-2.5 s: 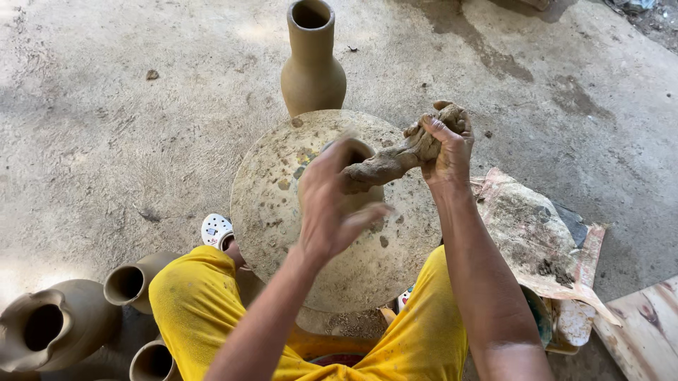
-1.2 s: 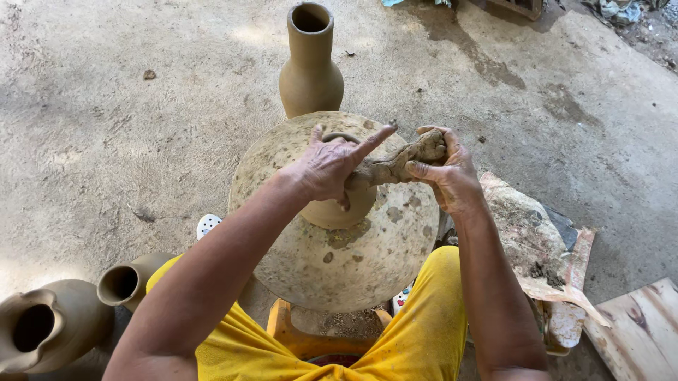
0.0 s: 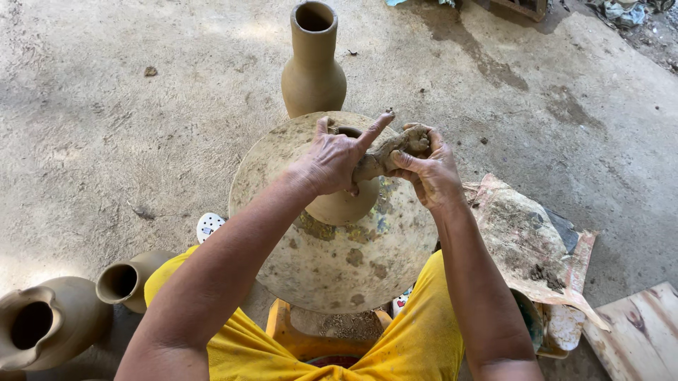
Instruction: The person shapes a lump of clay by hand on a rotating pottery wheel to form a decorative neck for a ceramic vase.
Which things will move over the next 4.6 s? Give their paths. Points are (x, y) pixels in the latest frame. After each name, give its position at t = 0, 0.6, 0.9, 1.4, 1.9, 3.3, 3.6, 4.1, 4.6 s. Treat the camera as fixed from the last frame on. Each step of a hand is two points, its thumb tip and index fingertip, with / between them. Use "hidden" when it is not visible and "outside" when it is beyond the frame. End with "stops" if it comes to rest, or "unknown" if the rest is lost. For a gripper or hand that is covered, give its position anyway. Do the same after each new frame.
thick coil of clay: (390, 152) (389, 149) (386, 147) (381, 147) (380, 149) (364, 145) (362, 148) stops
left hand: (353, 196)/(388, 113) (359, 189)/(389, 107) (363, 191)/(394, 101) (364, 191)/(394, 107) (366, 187)/(396, 110) (369, 180)/(387, 105) (383, 188)/(383, 102) (379, 195)/(395, 106) (374, 205)/(396, 112)
right hand: (398, 150)/(406, 128) (391, 152)/(401, 128) (387, 157)/(397, 128) (387, 166)/(391, 143) (387, 173)/(383, 149) (384, 196)/(402, 172) (380, 206)/(395, 190) (375, 224)/(394, 210) (406, 200)/(424, 188)

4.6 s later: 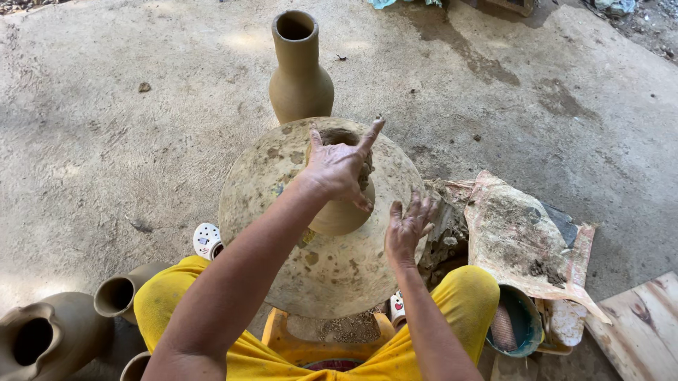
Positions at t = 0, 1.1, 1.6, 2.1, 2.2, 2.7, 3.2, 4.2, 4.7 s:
unfinished clay vase: (337, 197) (335, 197) (333, 193) (333, 189) (336, 189) (335, 186) (336, 180) (333, 171) (334, 174)
thick coil of clay: (342, 155) (342, 154) (339, 159) (343, 158) (345, 157) (346, 150) (347, 145) (341, 137) (337, 139)
left hand: (362, 207)/(378, 115) (372, 195)/(372, 125) (359, 202)/(310, 126) (269, 196)/(245, 181) (267, 218)/(247, 200) (276, 243)/(246, 217) (311, 300)/(289, 268) (344, 233)/(308, 180) (325, 218)/(294, 172)
right hand: (396, 201)/(414, 189) (406, 183)/(416, 166) (360, 128)/(341, 123) (375, 170)/(373, 159) (368, 179)/(366, 166) (365, 184)/(368, 169) (365, 183)/(371, 167) (353, 187)/(359, 181) (368, 160)/(373, 141)

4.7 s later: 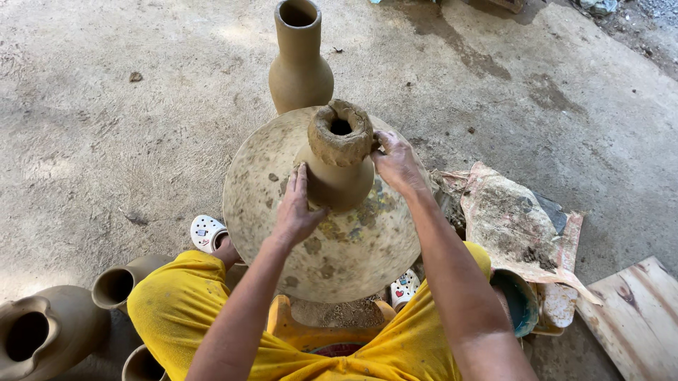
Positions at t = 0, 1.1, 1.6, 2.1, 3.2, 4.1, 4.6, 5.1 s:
unfinished clay vase: (336, 166) (332, 175) (330, 179) (336, 181) stops
thick coil of clay: (340, 131) (336, 143) (338, 146) (344, 147) (352, 144) (349, 143) stops
left hand: (327, 210)/(295, 164) (318, 220)/(292, 172) (361, 245)/(313, 198) (348, 244)/(304, 201) (397, 273)/(358, 215) (402, 267)/(386, 225) (371, 241)/(352, 218) (359, 206)/(310, 174)
right hand: (370, 152)/(375, 134) (361, 177)/(369, 148) (356, 188)/(365, 165) (365, 188)/(376, 159) (365, 196)/(381, 167) (364, 194)/(381, 156) (370, 188)/(386, 152) (362, 195)/(374, 170)

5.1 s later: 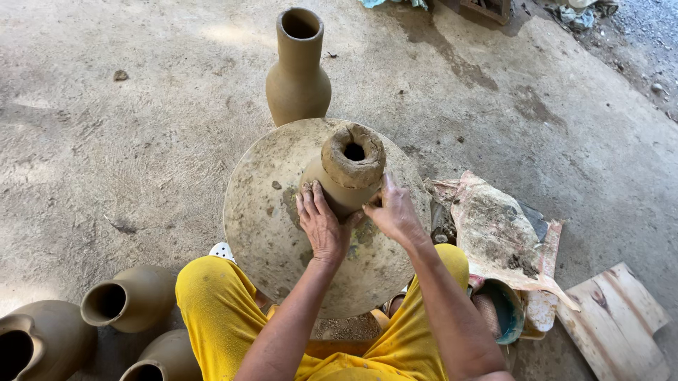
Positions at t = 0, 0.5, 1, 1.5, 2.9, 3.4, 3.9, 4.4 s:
left hand: (360, 215)/(313, 183) (332, 253)/(325, 228) (357, 286)/(363, 255) (340, 288)/(348, 269) (310, 188)/(316, 175) (291, 192)/(298, 182) (291, 202)/(299, 193) (259, 219)/(262, 210)
right hand: (365, 205)/(377, 180) (371, 245)/(365, 236) (375, 267)/(370, 267) (370, 291)/(366, 282) (334, 157)/(330, 153) (341, 168)/(346, 165) (337, 194)/(329, 187) (372, 177)/(375, 179)

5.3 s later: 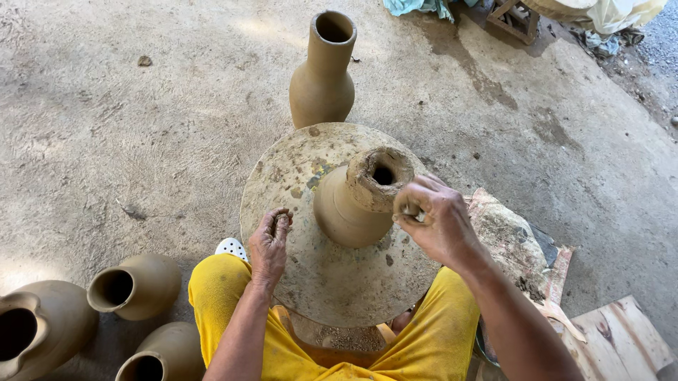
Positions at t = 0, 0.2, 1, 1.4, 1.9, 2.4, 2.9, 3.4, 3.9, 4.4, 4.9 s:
thick coil of clay: (380, 178) (380, 178) (380, 178) (380, 178) (380, 178) (371, 180) (369, 179) (370, 177) (366, 175) stops
left hand: (284, 219)/(286, 210) (284, 220)/(286, 211) (393, 292)/(398, 266) (390, 176)/(386, 134) (391, 151)/(397, 123) (371, 152)/(401, 138) (369, 147)/(396, 126) (366, 140)/(384, 111) (362, 149)/(376, 113) (365, 143)/(380, 108) (364, 138)/(384, 105)
right hand: (395, 212)/(396, 211) (363, 196)/(361, 177) (395, 282)/(374, 271) (489, 274)/(489, 258) (557, 257)/(565, 244) (403, 266)/(403, 242) (399, 277)/(399, 252) (373, 289)/(373, 290) (324, 305)/(329, 306) (378, 278)/(377, 290) (333, 310)/(334, 292)

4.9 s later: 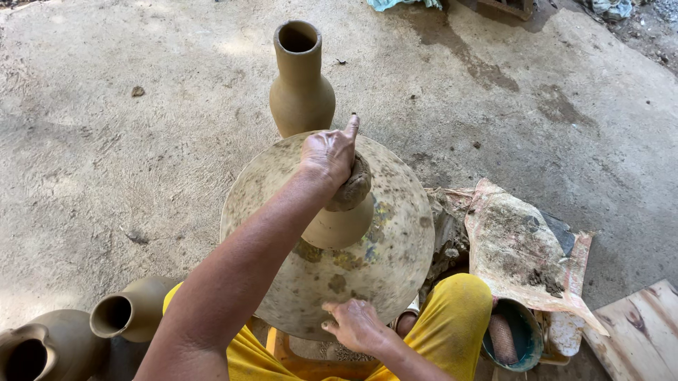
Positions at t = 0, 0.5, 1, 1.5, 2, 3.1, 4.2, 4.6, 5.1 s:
left hand: (333, 147)/(350, 112) (341, 151)/(351, 112) (346, 150)/(361, 112) (349, 150)/(358, 116) (347, 154)/(355, 128) (344, 165)/(369, 126) (336, 160)/(348, 122) (339, 156)/(356, 127) (336, 151)/(358, 117)
right hand: (323, 324)/(326, 304) (361, 302)/(371, 292) (360, 297)/(363, 279) (354, 308)/(371, 304) (358, 305)/(369, 290) (360, 294)/(369, 273) (344, 299)/(352, 271) (349, 310)/(360, 294) (350, 303)/(355, 278)

